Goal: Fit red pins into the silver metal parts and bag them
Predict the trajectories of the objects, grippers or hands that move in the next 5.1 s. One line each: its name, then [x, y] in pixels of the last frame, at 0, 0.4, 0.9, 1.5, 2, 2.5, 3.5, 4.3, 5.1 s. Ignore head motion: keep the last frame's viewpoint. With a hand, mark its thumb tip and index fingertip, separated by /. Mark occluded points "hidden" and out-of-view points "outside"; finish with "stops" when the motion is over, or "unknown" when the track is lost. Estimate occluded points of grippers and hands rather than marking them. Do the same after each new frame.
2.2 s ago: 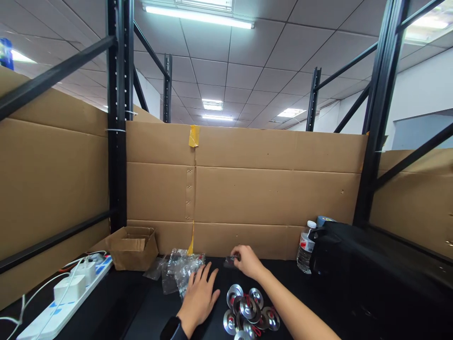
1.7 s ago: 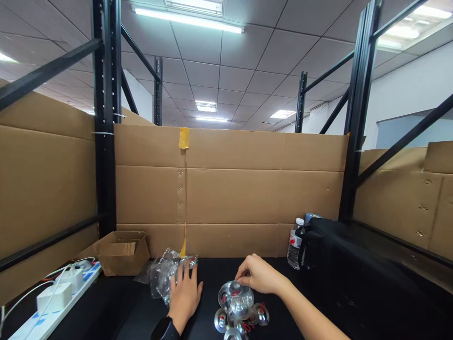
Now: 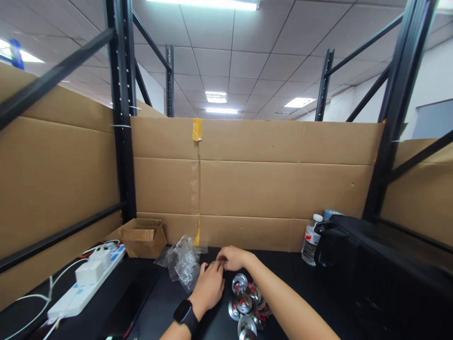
small clear plastic bag: [227, 248] [235, 255] [247, 272] [244, 276] [242, 277] [233, 262] hidden hidden hidden
round silver metal part: hidden hidden hidden hidden hidden hidden [253, 285] [254, 278] [246, 275]
left hand: [221, 280]/[227, 265] [225, 281]/[235, 272] [225, 271]/[229, 264] [244, 282]/[242, 274] [244, 287]/[242, 280] [229, 265]/[230, 261] [213, 289]/[227, 282] [230, 273]/[234, 269] [238, 273]/[239, 278]
right hand: [225, 268]/[216, 263] [243, 263]/[237, 257] [256, 271]/[251, 266] [252, 279]/[248, 277] [249, 269]/[245, 271] [242, 246]/[239, 243] [250, 289]/[246, 286] [251, 273]/[250, 276] [247, 290]/[246, 271]

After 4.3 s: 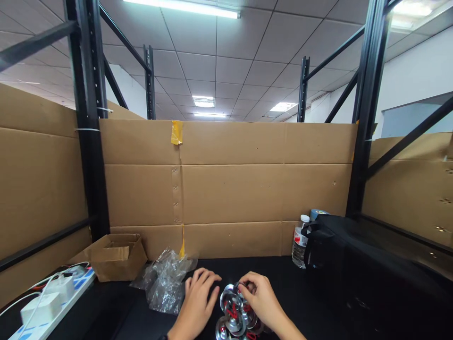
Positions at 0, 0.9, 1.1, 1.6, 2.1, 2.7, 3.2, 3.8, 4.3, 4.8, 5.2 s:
round silver metal part: [242, 291] [233, 288] [253, 278] [266, 283] [267, 285] [267, 287] [267, 287] hidden hidden hidden hidden
round silver metal part: hidden hidden hidden hidden [233, 314] [232, 296] [231, 287] [240, 278] [264, 285] [267, 290] [267, 290]
red pin: hidden [234, 295] [210, 295] hidden hidden hidden hidden hidden hidden hidden hidden
red pin: hidden hidden hidden hidden [234, 312] [229, 292] [235, 290] [221, 292] [205, 308] [202, 313] hidden
left hand: [216, 287]/[221, 282] [225, 287]/[226, 292] [205, 290]/[207, 294] [221, 315]/[230, 305] [228, 310]/[230, 308] [230, 295]/[227, 301] [227, 284]/[231, 293] [218, 290]/[221, 293] [197, 317]/[202, 312] [196, 317]/[197, 312] [214, 298]/[216, 303]
right hand: [239, 285]/[238, 288] [233, 308]/[234, 283] [249, 289]/[248, 275] [265, 289]/[262, 280] [253, 285]/[248, 278] [230, 318]/[224, 287] [233, 307]/[226, 278] [245, 293]/[237, 270] [267, 292]/[261, 284] [240, 324]/[230, 311] [237, 322]/[227, 321]

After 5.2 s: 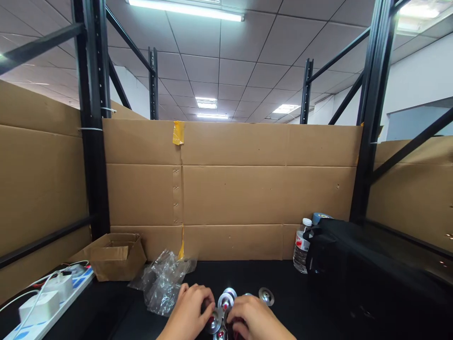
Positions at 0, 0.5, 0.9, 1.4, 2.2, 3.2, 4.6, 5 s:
round silver metal part: hidden [232, 309] [223, 311] [256, 282] [265, 293] [265, 293] [265, 293] hidden
round silver metal part: hidden hidden hidden hidden hidden hidden [237, 310] [236, 289]
red pin: hidden [228, 311] [229, 314] [204, 308] hidden hidden hidden hidden
left hand: [212, 303]/[214, 308] [228, 313]/[230, 310] [228, 308]/[232, 303] [198, 305]/[199, 308] [227, 335]/[235, 333] outside [236, 324]/[238, 321] [224, 300]/[225, 295]
right hand: [235, 329]/[225, 328] [229, 309]/[228, 306] [221, 338]/[217, 308] [258, 294]/[251, 277] [256, 297]/[248, 283] [250, 307]/[240, 289] outside/[229, 312] [236, 310]/[236, 284]

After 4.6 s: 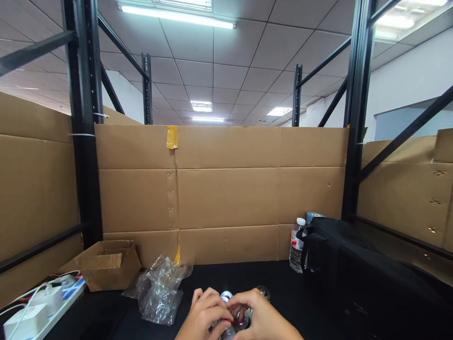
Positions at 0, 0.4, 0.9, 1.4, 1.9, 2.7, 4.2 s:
round silver metal part: [233, 313] [231, 291] [234, 298] [262, 294] [262, 294] [262, 294] hidden
round silver metal part: hidden hidden hidden hidden hidden [227, 314] [261, 295]
red pin: hidden [238, 287] [220, 303] hidden hidden hidden hidden
left hand: [232, 327]/[234, 324] [220, 304]/[221, 299] [215, 309]/[220, 307] [212, 334]/[220, 322] outside [230, 312]/[227, 307] outside
right hand: outside/[226, 316] [232, 313]/[231, 287] [233, 317]/[232, 287] [264, 306]/[260, 292] [256, 298]/[249, 286] outside/[235, 306] [262, 302]/[252, 286]

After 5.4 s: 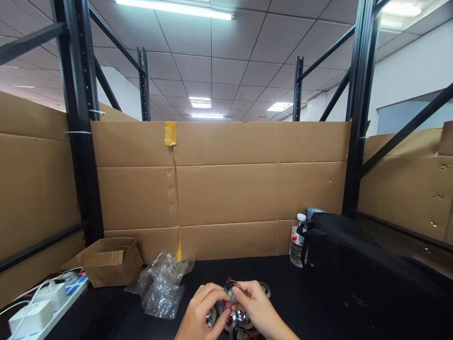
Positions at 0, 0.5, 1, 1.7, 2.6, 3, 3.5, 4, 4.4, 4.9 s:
round silver metal part: [231, 290] [228, 297] [253, 280] [260, 288] [263, 288] [263, 288] hidden hidden hidden hidden
round silver metal part: [210, 315] [210, 315] [210, 315] [210, 318] [225, 301] [227, 295] [248, 279] [263, 288] stops
round silver metal part: hidden hidden hidden hidden hidden hidden [227, 318] [229, 317] [228, 318] [227, 300]
red pin: [230, 280] [230, 292] [199, 308] hidden hidden hidden hidden hidden hidden hidden
red pin: hidden hidden [210, 317] hidden [226, 305] [233, 296] [202, 313] hidden hidden hidden
left hand: [226, 307]/[230, 301] [223, 306]/[226, 308] [191, 312]/[198, 310] [207, 313]/[213, 317] [220, 295]/[221, 296] [228, 302]/[225, 301] [192, 318]/[200, 314] [220, 328]/[229, 324] [224, 331]/[229, 321] [224, 301]/[223, 302]
right hand: [229, 291]/[225, 303] [228, 314]/[223, 296] [254, 295]/[248, 280] [261, 292]/[254, 280] [225, 318]/[235, 306] [229, 319]/[233, 292] [247, 292]/[248, 280] [265, 298]/[260, 287] [248, 296]/[241, 285] [231, 321]/[225, 289]

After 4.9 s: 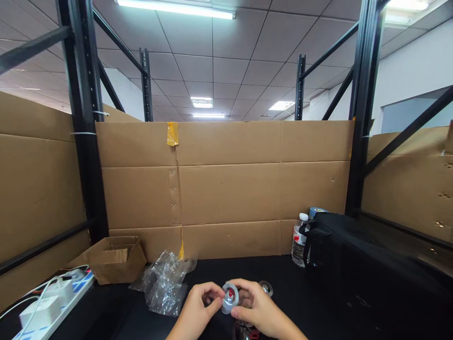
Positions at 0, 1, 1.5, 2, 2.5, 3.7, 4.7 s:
round silver metal part: [229, 297] [245, 292] [264, 287] stops
round silver metal part: hidden hidden [242, 312] [242, 312] [240, 310] [237, 312] [230, 295]
red pin: [231, 294] [216, 303] [208, 305] [200, 307] [200, 307] hidden hidden
red pin: hidden hidden [242, 313] [242, 313] [240, 311] [237, 306] [226, 302]
left hand: [226, 299]/[225, 300] [209, 303]/[213, 306] [205, 308]/[215, 297] outside/[246, 334] outside/[246, 329] [233, 308]/[233, 309] [216, 310]/[223, 310]
right hand: [233, 319]/[227, 288] [234, 308]/[235, 289] [264, 297]/[261, 285] [260, 289]/[255, 278] [253, 293]/[249, 282] [231, 338]/[230, 317] [228, 308]/[228, 285]

